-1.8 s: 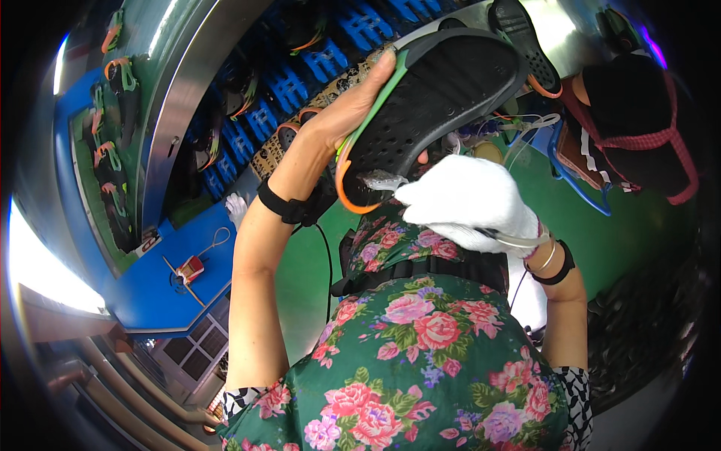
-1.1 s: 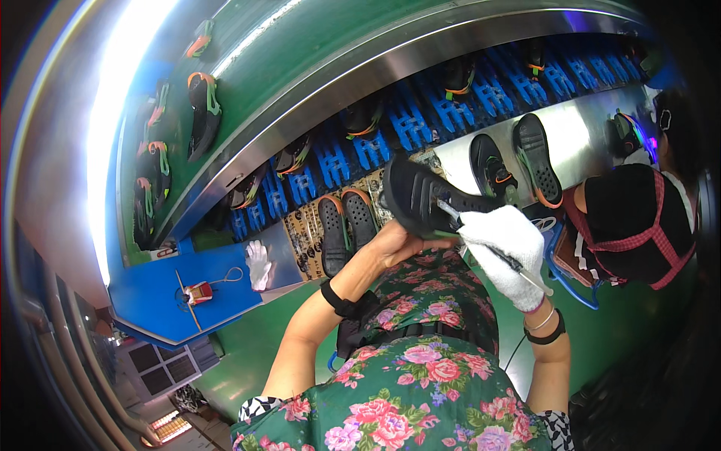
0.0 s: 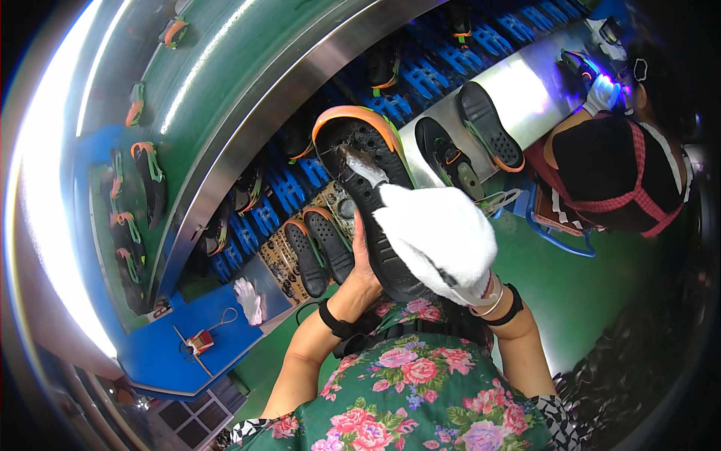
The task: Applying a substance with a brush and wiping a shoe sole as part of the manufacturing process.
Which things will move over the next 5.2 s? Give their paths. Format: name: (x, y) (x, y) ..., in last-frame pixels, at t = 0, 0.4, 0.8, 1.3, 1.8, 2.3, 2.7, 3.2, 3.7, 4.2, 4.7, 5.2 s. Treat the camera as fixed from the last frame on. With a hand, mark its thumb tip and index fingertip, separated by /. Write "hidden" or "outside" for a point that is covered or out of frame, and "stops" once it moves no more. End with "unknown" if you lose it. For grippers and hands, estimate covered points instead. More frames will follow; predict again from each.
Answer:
black shoe sole with orange and green trim: (370, 197) (364, 187) (350, 174) (338, 181) (327, 183) (330, 187) (342, 182) (347, 174) (345, 165) (395, 178) (426, 183) (413, 181)
glue brush with feed tube: (381, 184) (379, 201) (371, 237) (381, 232) (389, 244) (397, 239) (405, 234) (397, 255) (384, 266) (385, 287) (404, 253) (393, 251)
left hand: (338, 213)/(403, 199) (337, 196)/(404, 173) (332, 191)/(397, 169) (319, 191)/(389, 166) (298, 199)/(350, 153) (298, 203)/(369, 160) (326, 211)/(380, 161) (295, 202)/(378, 156) (284, 201)/(383, 162) (297, 175)/(391, 166) (323, 163)/(399, 178) (317, 162)/(393, 170)
right hand: (406, 237)/(386, 213) (388, 257)/(372, 230) (393, 269)/(378, 257) (400, 270)/(387, 260) (410, 269)/(402, 261) (417, 262)/(416, 257) (425, 254)/(426, 248) (419, 272)/(414, 261) (404, 298)/(387, 285) (409, 307)/(395, 298) (431, 281)/(413, 276) (418, 284)/(406, 275)

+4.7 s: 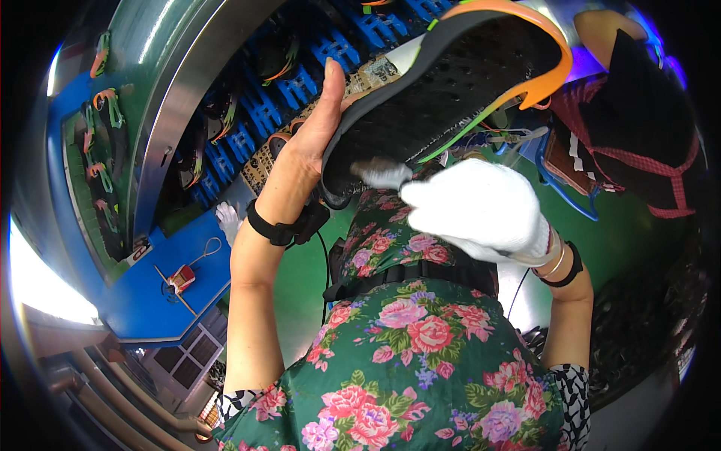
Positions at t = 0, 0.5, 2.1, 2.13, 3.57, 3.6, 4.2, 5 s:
black shoe sole with orange and green trim: (445, 96) (426, 91) (272, 142) (281, 136) (118, 38) stops
glue brush with feed tube: (408, 183) (394, 180) (432, 163) (433, 161) (387, 146) (388, 146) (390, 135) (429, 128)
left hand: (306, 61)/(408, 86) (300, 62)/(400, 76) (215, 203)/(328, 129) (225, 209)/(330, 131) unknown
right hand: (438, 224)/(418, 216) (422, 227)/(409, 214) (457, 168)/(454, 152) (455, 167)/(451, 152) (403, 150)/(398, 139) (402, 150)/(396, 141) (402, 139)/(398, 132) (453, 151)/(446, 129)

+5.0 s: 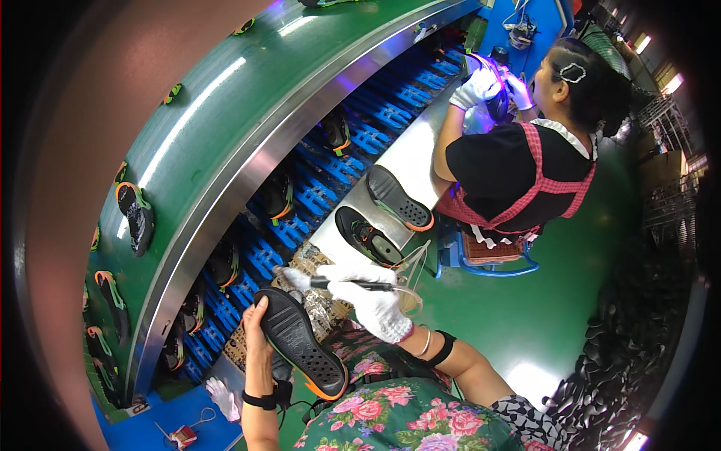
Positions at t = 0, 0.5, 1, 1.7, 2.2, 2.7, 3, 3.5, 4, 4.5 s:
black shoe sole with orange and green trim: (300, 343) (301, 350) (285, 329) (287, 319) (279, 303) (275, 303) (272, 302) (261, 299) (252, 293) (248, 291)
glue brush with feed tube: (319, 282) (284, 322) (287, 324) (276, 290) (268, 298) (273, 316) (278, 323) (290, 316) (292, 333) (301, 326)
left hand: (266, 299)/(275, 298) (261, 331)/(315, 320) (249, 332)/(278, 296) (258, 329)/(298, 290) (260, 317)/(293, 286) (257, 323)/(294, 294) (252, 320)/(302, 297) (235, 322)/(300, 299) (229, 321)/(286, 288) (221, 318)/(275, 290)
right hand: (335, 289)/(327, 279) (303, 327)/(295, 310) (311, 338)/(300, 327) (304, 323)/(280, 310) (299, 331)/(273, 320) (303, 332)/(287, 324) (306, 338)/(289, 328) (313, 339)/(297, 329) (316, 353)/(300, 345) (326, 343)/(315, 337)

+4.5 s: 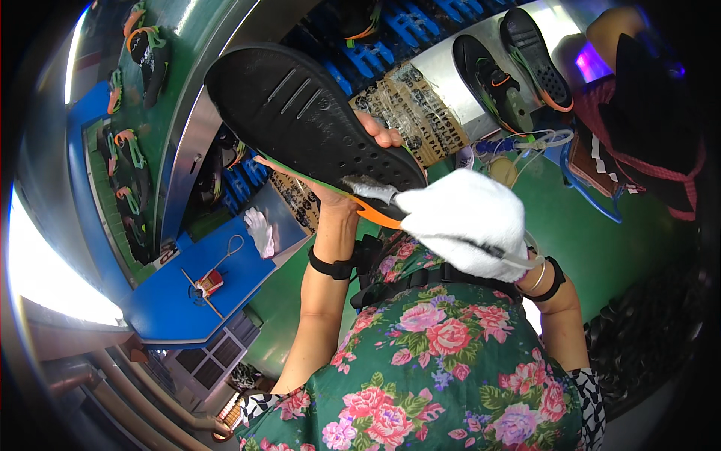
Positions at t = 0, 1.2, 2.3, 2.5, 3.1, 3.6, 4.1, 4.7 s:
black shoe sole with orange and green trim: (315, 130) (317, 119) (313, 104) (319, 105) (313, 114) stops
glue brush with feed tube: (395, 197) (406, 210) (414, 213) (410, 214) (425, 205) (401, 224) (425, 202) (428, 207)
left hand: (262, 163)/(360, 124) (271, 145)/(367, 118) (249, 149)/(370, 102) (249, 150)/(375, 99) (290, 145)/(364, 103) (298, 143)/(365, 113) (281, 147)/(368, 115) (290, 154)/(372, 115)
right hand: (425, 234)/(416, 224) (434, 234)/(429, 223) (435, 250)/(424, 246) (436, 257)/(422, 256) (452, 245)/(438, 240) (436, 274)/(412, 264) (445, 240)/(430, 232) (452, 239)/(451, 229)

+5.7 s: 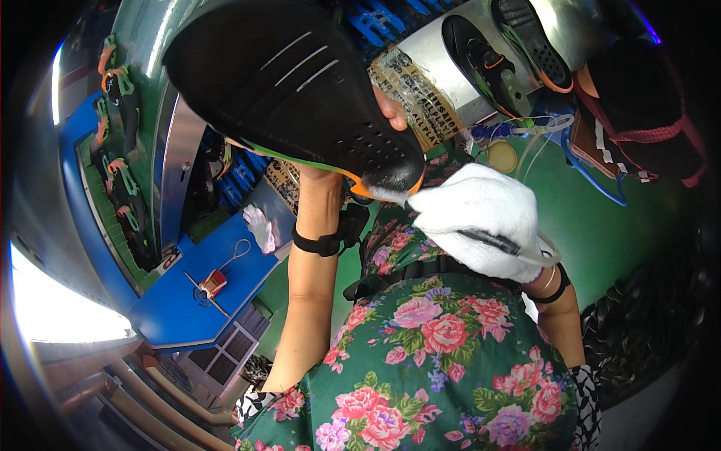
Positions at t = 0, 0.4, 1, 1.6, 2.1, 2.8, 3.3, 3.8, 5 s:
black shoe sole with orange and green trim: (304, 99) (335, 91) (412, 106) (424, 121) (402, 127) (392, 119) (385, 120) (372, 100) (318, 86)
glue brush with feed tube: (408, 201) (406, 224) (413, 210) (421, 206) (435, 135) (420, 141) (378, 137) (392, 132) (405, 170)
left hand: (295, 137)/(376, 109) (262, 118)/(374, 83) (302, 80)/(429, 90) (380, 67)/(437, 104) (378, 122)/(408, 111) (336, 135)/(411, 108) (350, 141)/(419, 122) (335, 112)/(416, 78) (295, 103)/(373, 53)
right hand: (440, 229)/(431, 218) (439, 259)/(422, 253) (441, 245)/(424, 239) (447, 237)/(431, 233) (463, 155)/(456, 143) (457, 190)/(440, 171) (428, 192)/(391, 176) (416, 192)/(391, 178) (429, 216)/(417, 207)

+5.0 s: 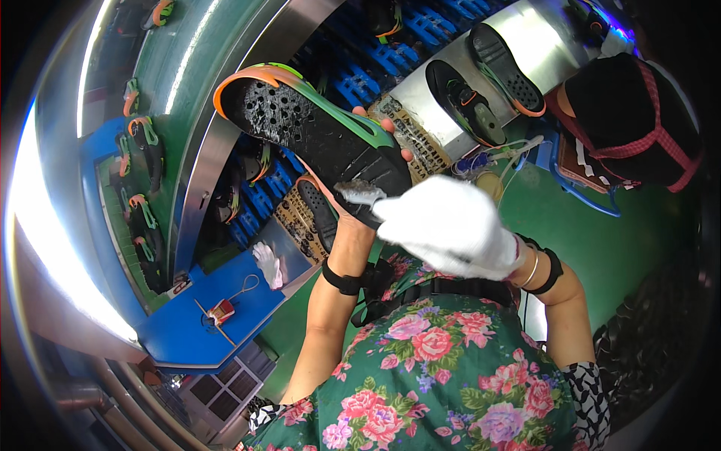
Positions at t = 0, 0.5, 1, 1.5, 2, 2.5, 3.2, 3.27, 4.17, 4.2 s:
black shoe sole with orange and green trim: (315, 138) (329, 140) (358, 130) (405, 133) (421, 151) (400, 136) (358, 146) (355, 142) (226, 179) (220, 178)
glue brush with feed tube: (381, 201) (380, 243) (388, 208) (383, 226) (390, 244) (378, 235) (375, 244) (375, 204) (436, 207) (432, 204)
left hand: (298, 151)/(357, 109) (292, 155)/(378, 114) (300, 147)/(392, 123) (344, 137)/(386, 135) (360, 145)/(389, 150) (338, 136)/(379, 134) (318, 155)/(388, 151) (311, 150)/(381, 138) (210, 215)/(243, 189) (206, 217)/(238, 192)
right hand: (403, 237)/(390, 228) (411, 260)/(398, 251) (413, 242)/(397, 227) (411, 263)/(390, 248) (421, 269)/(398, 265) (414, 255)/(396, 248) (402, 272)/(378, 260) (399, 244)/(377, 235) (456, 208)/(449, 193) (455, 206)/(447, 190)

